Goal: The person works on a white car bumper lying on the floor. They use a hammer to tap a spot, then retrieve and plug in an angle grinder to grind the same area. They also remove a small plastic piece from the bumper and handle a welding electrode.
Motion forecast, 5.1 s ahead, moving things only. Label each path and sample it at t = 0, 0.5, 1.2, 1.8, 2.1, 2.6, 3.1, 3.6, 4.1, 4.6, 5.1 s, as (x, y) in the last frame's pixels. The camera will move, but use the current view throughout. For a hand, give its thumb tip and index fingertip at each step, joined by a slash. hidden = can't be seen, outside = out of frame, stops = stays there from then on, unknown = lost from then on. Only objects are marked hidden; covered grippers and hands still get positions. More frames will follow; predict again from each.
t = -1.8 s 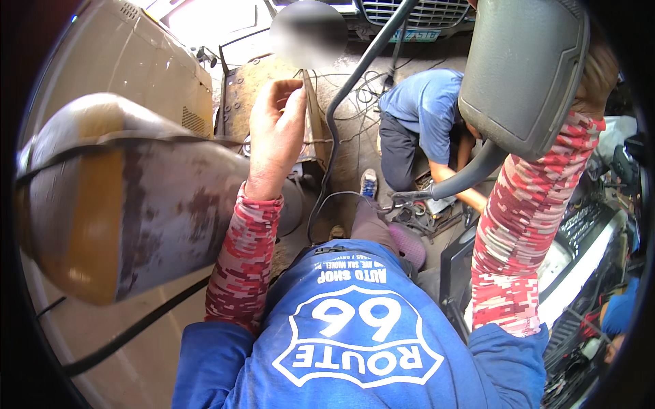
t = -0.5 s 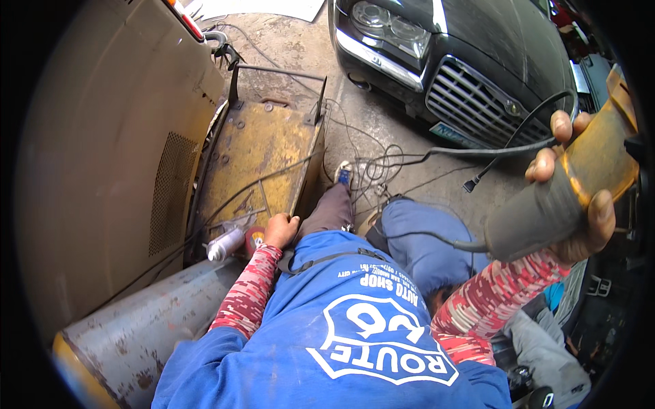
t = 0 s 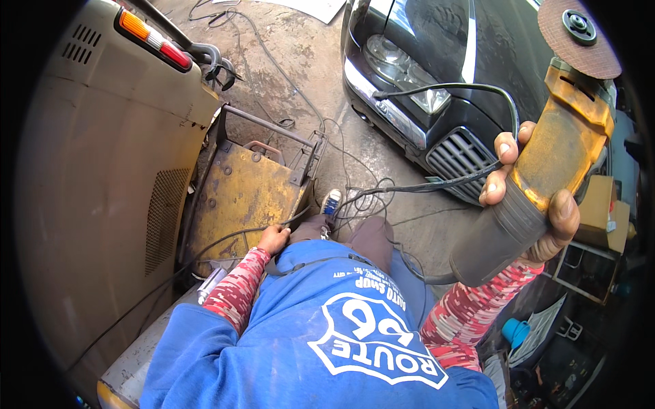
yellow and grey corded angle grinder: (548, 158) outside outside (401, 69) (401, 120) (387, 156) (386, 147) (387, 143) (412, 139) (566, 90) hidden
extension cord with socket block: hidden hidden hidden (371, 223) (371, 223) (371, 223) (371, 223) (375, 210) (389, 211) (424, 213) (357, 61)
left hand: (287, 226)/(286, 233) (298, 209)/(299, 217) (386, 215)/(392, 222) (400, 223)/(404, 228) (393, 225)/(396, 229) (383, 208)/(384, 209) (380, 179)/(378, 183) (376, 180)/(376, 181) (400, 178)/(400, 174) (451, 156)/(444, 147) outside
right hand: (568, 200)/(524, 123) outside (432, 1)/(402, 10) (413, 71)/(392, 78) (409, 128)/(391, 120) (391, 162)/(382, 150) (384, 155)/(382, 140) (388, 156)/(382, 147) (420, 154)/(406, 142) (572, 122)/(549, 83) outside

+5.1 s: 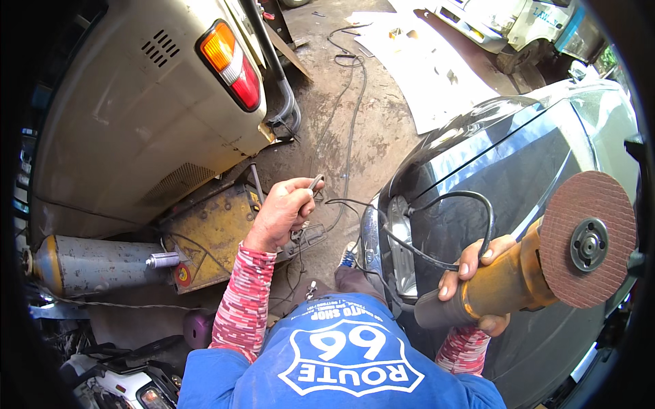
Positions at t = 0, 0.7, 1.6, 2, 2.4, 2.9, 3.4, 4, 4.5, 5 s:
yellow and grey corded angle grinder: (512, 281) (530, 216) outside outside outside outside outside outside outside outside
extension cord with socket block: (311, 234) (399, 96) (334, 67) (342, 57) (347, 51) (381, 26) hidden hidden hidden (390, 82)
left hand: (311, 191)/(324, 186) (411, 17)/(421, 20) (336, 21)/(339, 26) (342, 40)/(344, 42) (367, 26)/(366, 28) (376, 7)/(375, 7) outside/(351, 3) outside outside outside
right hand: (477, 332)/(490, 253) (503, 254)/(519, 193) outside outside outside outside outside outside outside (386, 0)/(385, 3)

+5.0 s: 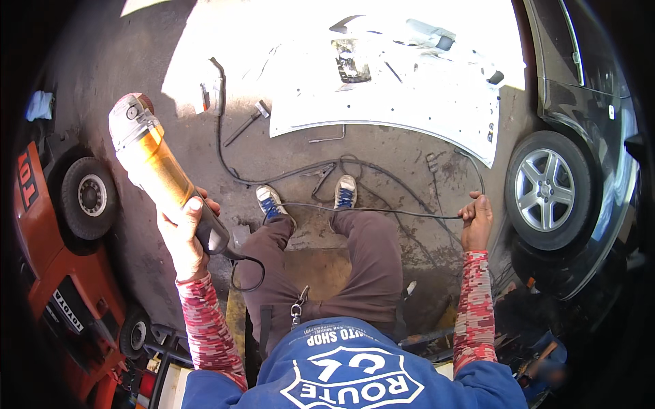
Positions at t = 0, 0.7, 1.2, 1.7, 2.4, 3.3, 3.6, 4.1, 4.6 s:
yellow and grey corded angle grinder: (161, 172) (228, 113) (214, 148) (210, 146) (209, 146) (220, 137) (225, 135) stops
extension cord with socket block: (432, 162) (432, 162) (418, 153) (418, 154) (419, 156) (417, 157) (417, 155) (418, 161) (413, 163)
left hand: (193, 203)/(186, 188) (237, 126)/(228, 122) (223, 147)/(215, 150) (217, 146)/(214, 147) (216, 147)/(215, 147) (226, 140)/(223, 139) (230, 136)/(227, 135) stops
right hand: (482, 197)/(471, 195) (417, 172)/(430, 172) (421, 157)/(420, 160) (389, 160)/(394, 158) (425, 163)/(426, 161) (422, 164)/(424, 163) (423, 161)/(425, 159) (419, 168)/(423, 166) (416, 170)/(423, 170)

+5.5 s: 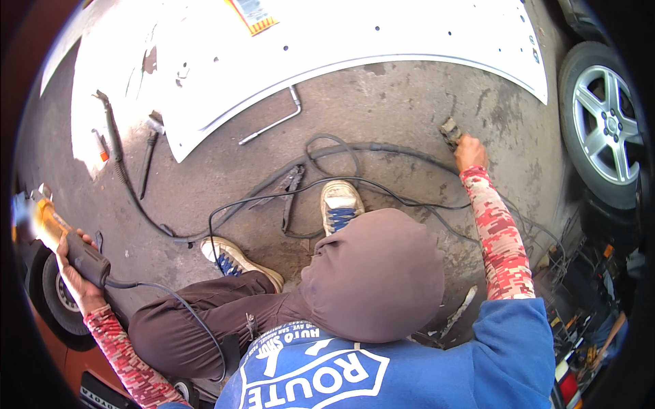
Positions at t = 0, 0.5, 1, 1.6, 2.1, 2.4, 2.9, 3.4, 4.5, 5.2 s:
yellow and grey corded angle grinder: (58, 235) (48, 276) (33, 266) (37, 241) (99, 217) (103, 192) (133, 172) (143, 151) (141, 156) (150, 147)
left hand: (64, 240)/(73, 229) (64, 285)/(62, 273) (67, 300)/(46, 270) (84, 304)/(68, 257) (114, 302)/(129, 259) (113, 246)/(130, 216) (152, 238)/(148, 214) (167, 207)/(146, 194) (161, 194)/(143, 186) (169, 187)/(163, 174)
right hand: (461, 138)/(462, 141) (323, 116)/(337, 97) unknown

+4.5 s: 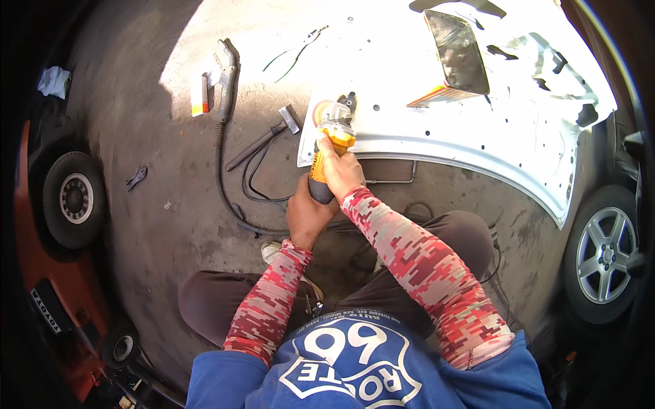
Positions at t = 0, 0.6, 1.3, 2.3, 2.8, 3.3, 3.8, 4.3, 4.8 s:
yellow and grey corded angle grinder: (330, 151) (331, 146) (336, 144) (338, 141) (340, 141) stops
left hand: (343, 195)/(316, 175) (346, 192)/(329, 174) (351, 189)/(335, 175) (351, 187)/(337, 172) (355, 184)/(340, 171) (355, 181)/(339, 167) (360, 183)/(343, 168) stops
right hand: (319, 143)/(334, 161) (310, 164)/(330, 166) (319, 162)/(334, 165) (322, 158)/(338, 163) (325, 159)/(341, 163) stops

